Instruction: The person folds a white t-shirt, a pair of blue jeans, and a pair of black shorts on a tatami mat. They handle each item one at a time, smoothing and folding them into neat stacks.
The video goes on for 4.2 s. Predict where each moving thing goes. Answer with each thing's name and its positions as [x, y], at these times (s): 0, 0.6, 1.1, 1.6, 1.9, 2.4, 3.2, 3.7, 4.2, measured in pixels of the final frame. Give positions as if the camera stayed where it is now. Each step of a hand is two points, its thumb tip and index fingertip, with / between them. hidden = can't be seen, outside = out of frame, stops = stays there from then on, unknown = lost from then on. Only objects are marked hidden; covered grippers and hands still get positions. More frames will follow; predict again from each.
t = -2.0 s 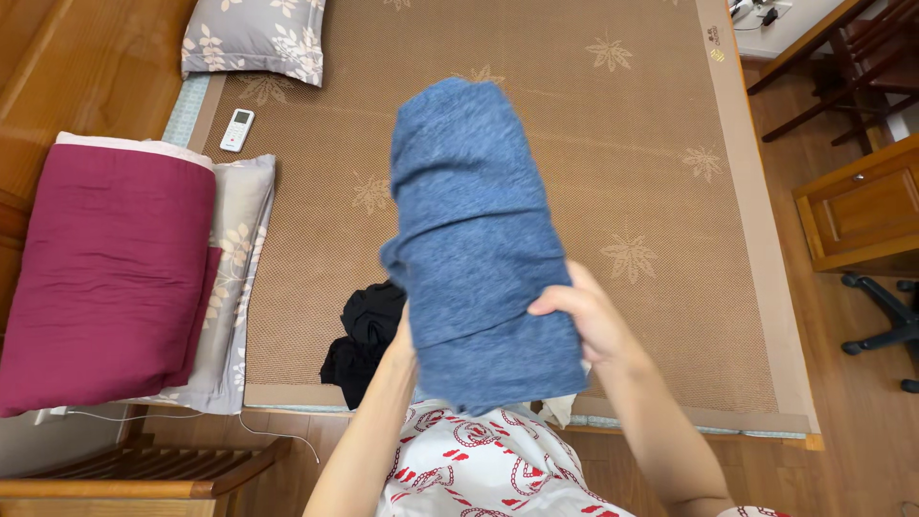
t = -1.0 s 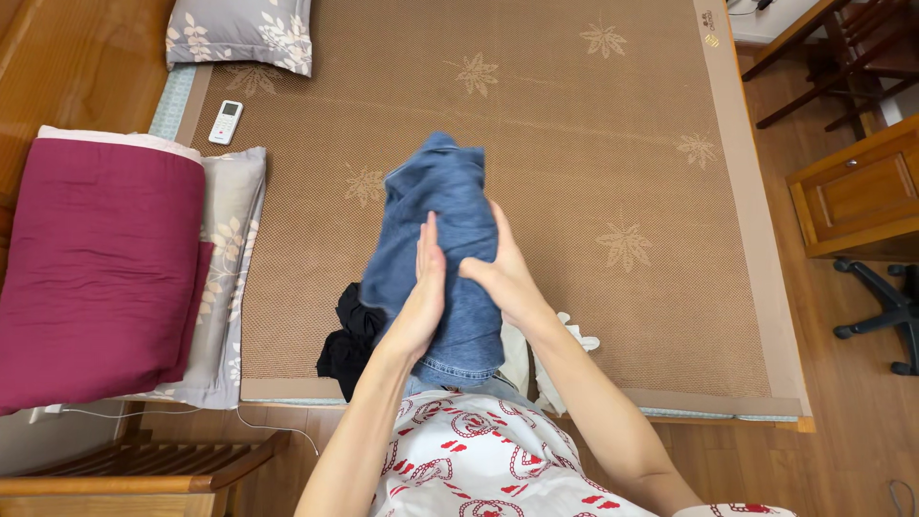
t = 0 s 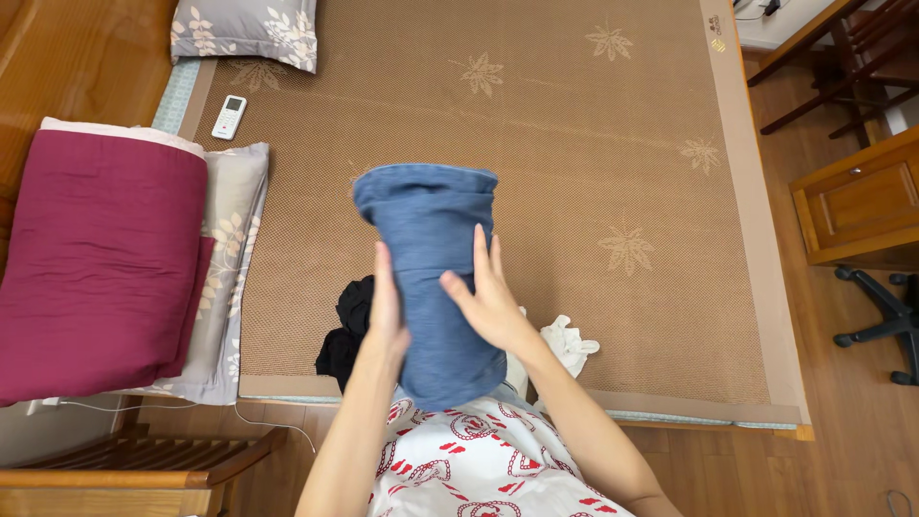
blue denim jeans: [435, 280] [508, 289] [518, 335] [513, 348] stops
black shorts: [356, 303] [356, 303] [356, 303] [412, 266] [402, 259] [421, 253] [523, 231] [446, 293] [428, 303]
left hand: [379, 244]/[419, 233] [503, 332]/[504, 301] [431, 367]/[427, 362] [386, 331]/[378, 311] [381, 320]/[374, 311] [442, 356]/[448, 356] [412, 273]/[399, 240] [376, 248]/[381, 221] [259, 247]/[223, 200]
right hand: [445, 276]/[484, 227] [538, 294]/[528, 292] [492, 364]/[500, 338] [473, 332]/[483, 308] [473, 334]/[481, 314] [474, 295]/[456, 316] [421, 362]/[411, 332] [455, 323]/[458, 262] [500, 257]/[488, 254]

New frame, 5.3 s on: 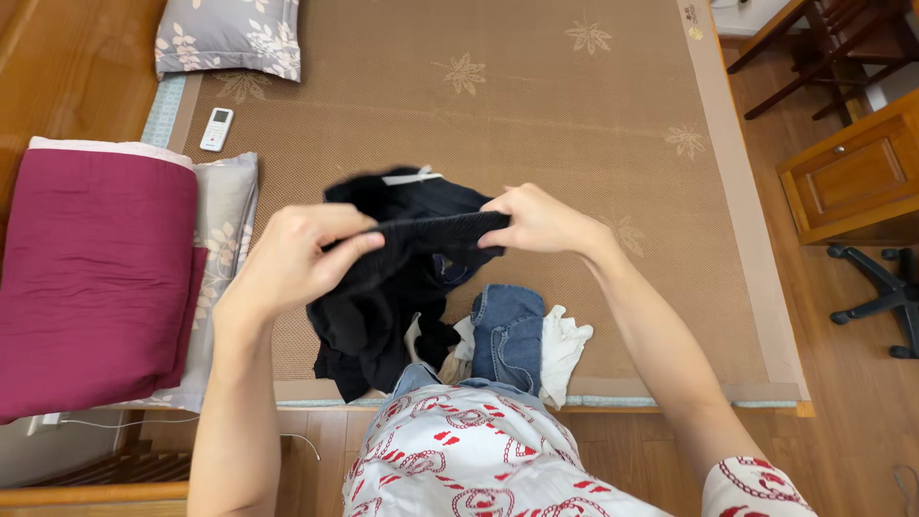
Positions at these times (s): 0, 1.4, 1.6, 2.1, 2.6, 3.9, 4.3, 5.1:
black shorts: [402, 258] [402, 293] [422, 225] [498, 211] [492, 221] [476, 289] [454, 284] [454, 284]
left hand: [378, 245]/[370, 237] [396, 205]/[389, 152] [342, 225]/[368, 173] [426, 253]/[395, 139] [462, 281]/[461, 237] [439, 261]/[416, 213] [397, 223]/[387, 197] [446, 197]/[425, 159]
right hand: [483, 244]/[477, 231] [477, 231]/[456, 211] [493, 151]/[488, 135] [626, 132]/[641, 109] [577, 146]/[597, 106] [511, 236]/[467, 231] [493, 225]/[461, 209] [503, 278]/[479, 259]

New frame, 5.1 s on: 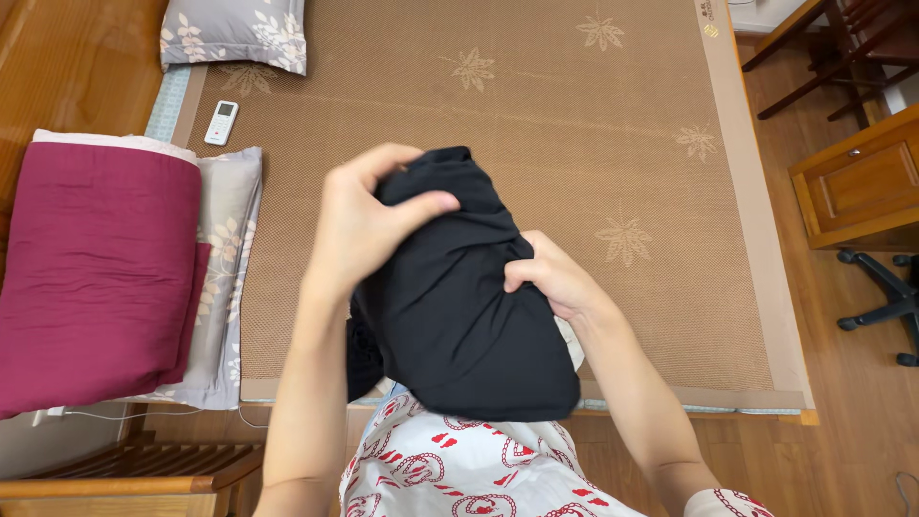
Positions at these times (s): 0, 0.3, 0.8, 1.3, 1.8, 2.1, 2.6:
black shorts: [459, 287] [466, 270] [448, 280] [454, 275] [458, 286] [481, 275] [432, 287]
left hand: [454, 201]/[433, 161] [389, 185]/[356, 133] [411, 231]/[419, 213] [432, 207]/[430, 195] [416, 206]/[385, 166] [413, 245]/[394, 196] [442, 245]/[412, 208]
right hand: [510, 281]/[486, 261] [531, 270]/[501, 235] [496, 238]/[482, 232] [467, 278]/[480, 202] [514, 248]/[498, 252] [530, 236]/[509, 246] [465, 254]/[473, 193]

